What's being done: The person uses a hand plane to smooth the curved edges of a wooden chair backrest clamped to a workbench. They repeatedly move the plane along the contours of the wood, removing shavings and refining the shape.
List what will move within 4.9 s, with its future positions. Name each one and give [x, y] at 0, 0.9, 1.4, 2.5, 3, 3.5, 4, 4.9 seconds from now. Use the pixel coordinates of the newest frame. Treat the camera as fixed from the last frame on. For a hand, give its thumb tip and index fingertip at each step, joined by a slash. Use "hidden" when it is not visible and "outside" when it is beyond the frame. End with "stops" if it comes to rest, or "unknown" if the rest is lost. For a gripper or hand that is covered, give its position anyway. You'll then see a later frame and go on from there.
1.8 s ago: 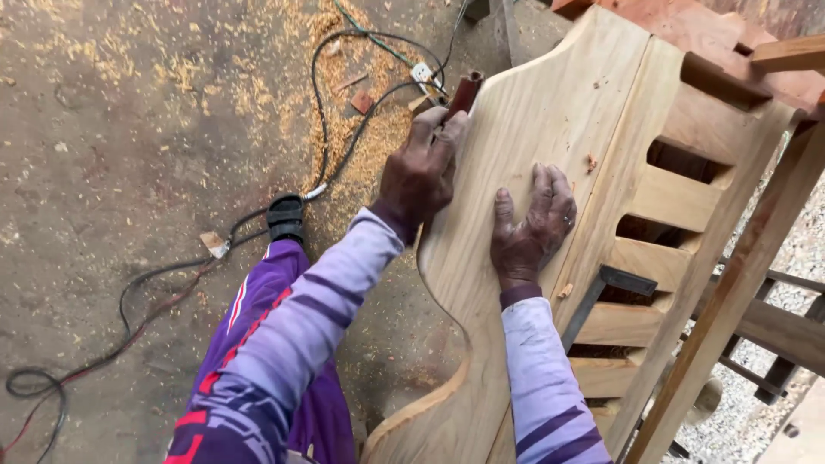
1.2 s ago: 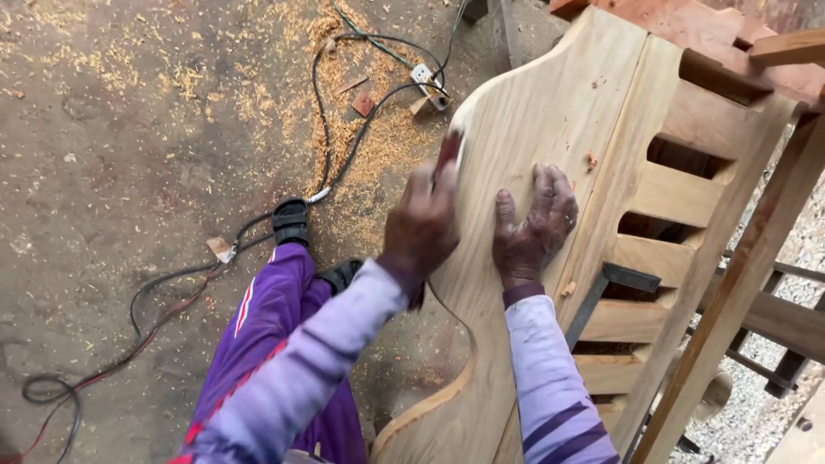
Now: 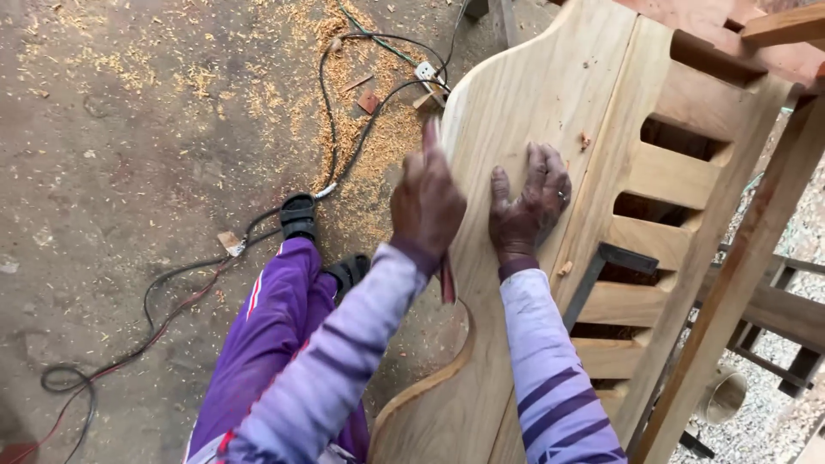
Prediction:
long reddish-brown sanding stick: [440, 210] [438, 231] [438, 249] [420, 301] [419, 282] [417, 284] [415, 278] [421, 237]
left hand: [443, 166]/[428, 112] [435, 189]/[427, 163] [434, 224]/[422, 188] [420, 250]/[417, 215] [419, 251]/[421, 227] [421, 238]/[425, 217] [421, 233]/[428, 219] [423, 190]/[438, 197]
right hand: [497, 171]/[533, 145] [480, 259]/[520, 228] [480, 258]/[519, 228] [491, 256]/[531, 231] stops

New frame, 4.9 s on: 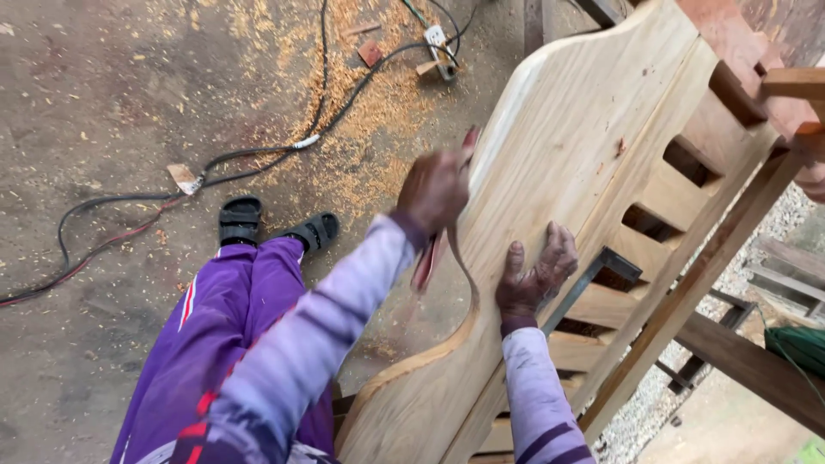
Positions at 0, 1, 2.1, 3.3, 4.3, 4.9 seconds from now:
long reddish-brown sanding stick: [445, 210] [453, 186] [465, 190] [281, 218] [363, 204] [440, 207]
left hand: [460, 162]/[469, 172] [488, 137]/[493, 142] [479, 131]/[490, 112] [328, 138]/[342, 116] [372, 119]/[387, 131] [484, 177]/[485, 150]
right hand: [512, 242]/[554, 225] [512, 241]/[554, 224] [512, 243]/[553, 224] [497, 128]/[508, 94] [515, 100]/[509, 85] [546, 149]/[591, 115]

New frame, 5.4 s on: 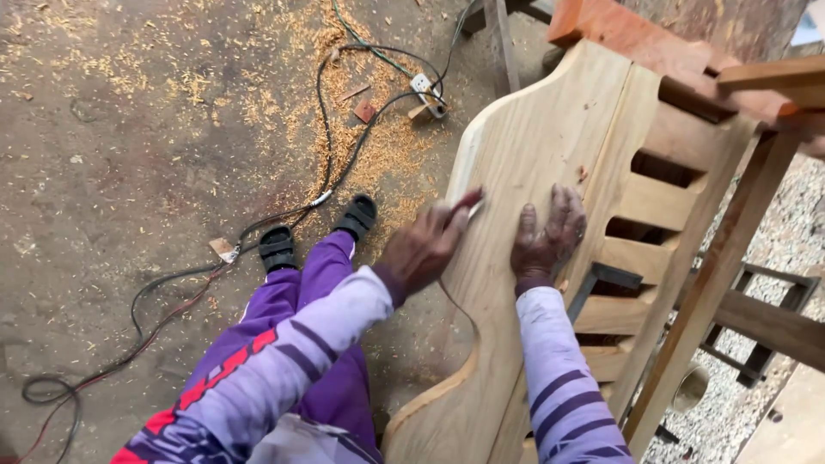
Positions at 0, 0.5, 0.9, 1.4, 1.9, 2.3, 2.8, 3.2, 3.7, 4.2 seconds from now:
long reddish-brown sanding stick: [420, 245] [402, 279] [415, 258] [436, 199] [406, 280] [430, 235] [434, 226] [442, 245] [449, 233] [442, 241]
left hand: [450, 228]/[461, 203] [436, 257]/[449, 230] [445, 238]/[457, 214] [457, 189]/[469, 161] [435, 255]/[450, 235] [450, 217]/[463, 192] [451, 204]/[461, 171] [452, 211]/[452, 181] [453, 206]/[453, 173] [445, 218]/[438, 189]

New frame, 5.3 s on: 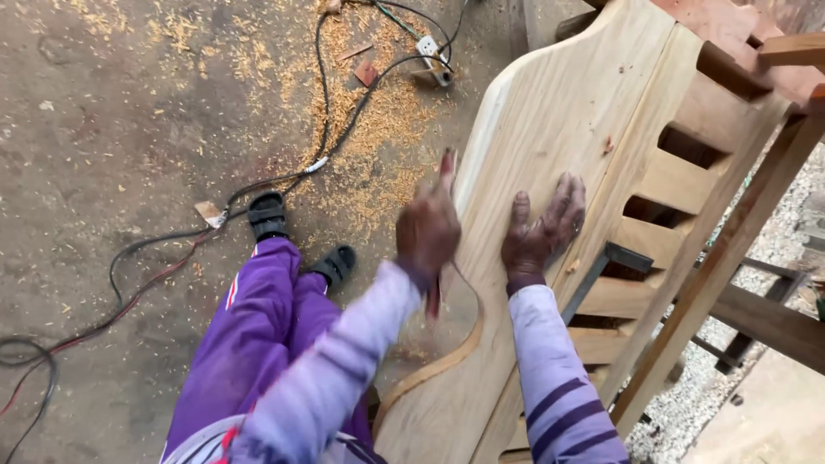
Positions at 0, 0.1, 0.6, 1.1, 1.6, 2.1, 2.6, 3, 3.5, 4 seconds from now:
long reddish-brown sanding stick: [440, 236] [440, 236] [435, 251] [441, 277] [440, 256] [447, 241] [387, 127] [528, 4] [333, 165] [430, 161]
left hand: [443, 188]/[449, 157] [443, 195]/[451, 168] [443, 213]/[448, 191] [443, 234]/[444, 209] [446, 215]/[447, 193] [457, 186]/[456, 169] [414, 73]/[411, 97] [546, 44]/[560, 22] [424, 147]/[454, 170] [573, 149]/[574, 159]
right hand: [520, 193]/[570, 173] [520, 191]/[569, 172] [520, 194]/[568, 175] [520, 200]/[568, 181] [521, 194]/[571, 175] [520, 193]/[574, 178] [521, 196]/[574, 183] [507, 133]/[498, 132] [376, 207]/[373, 192] [453, 205]/[451, 196]

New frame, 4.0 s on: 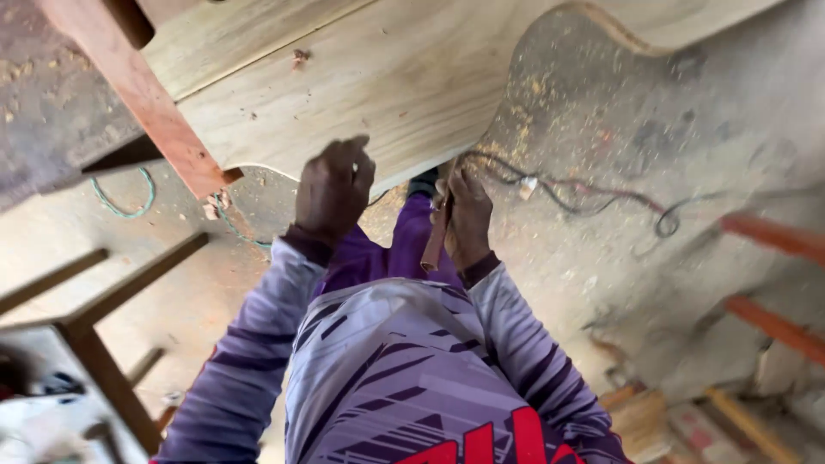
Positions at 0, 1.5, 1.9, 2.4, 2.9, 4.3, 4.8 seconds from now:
long reddish-brown sanding stick: [441, 217] [386, 181] [394, 171] [438, 162] [403, 183] [372, 202] [372, 214]
left hand: [362, 154]/[364, 140] [461, 58]/[484, 16] [461, 62]/[484, 18] [460, 59]/[487, 18] [465, 60]/[487, 20] stops
right hand: [454, 173]/[448, 175] [415, 166]/[445, 175] [410, 152]/[461, 155] [454, 147]/[488, 158] [402, 163]/[452, 169] [412, 178]/[422, 173] [413, 189]/[413, 175]

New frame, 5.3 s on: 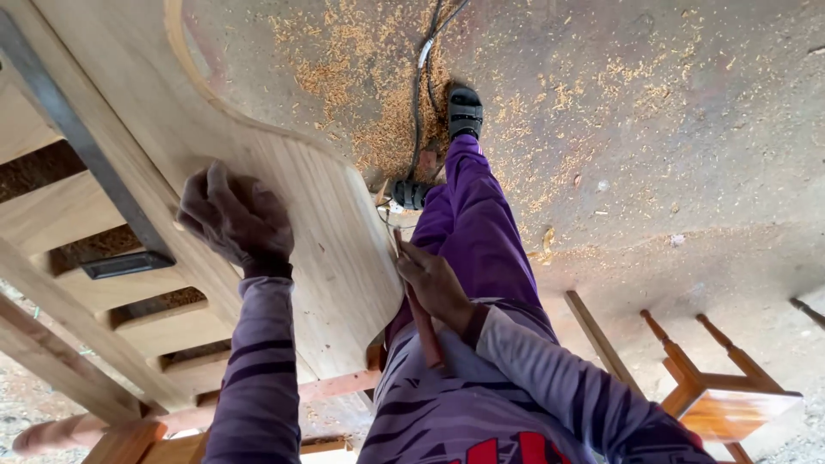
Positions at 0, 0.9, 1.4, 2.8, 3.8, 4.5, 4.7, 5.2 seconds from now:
long reddish-brown sanding stick: [415, 300] [412, 286] [418, 300] [409, 303] [393, 297] [379, 303] [376, 277] [403, 278]
right hand: [398, 262]/[392, 244] [399, 254]/[391, 237] [406, 266]/[400, 255] [402, 265]/[403, 240] [386, 263]/[396, 231] [370, 252]/[378, 213] [368, 237]/[377, 198] [391, 246]/[399, 218]

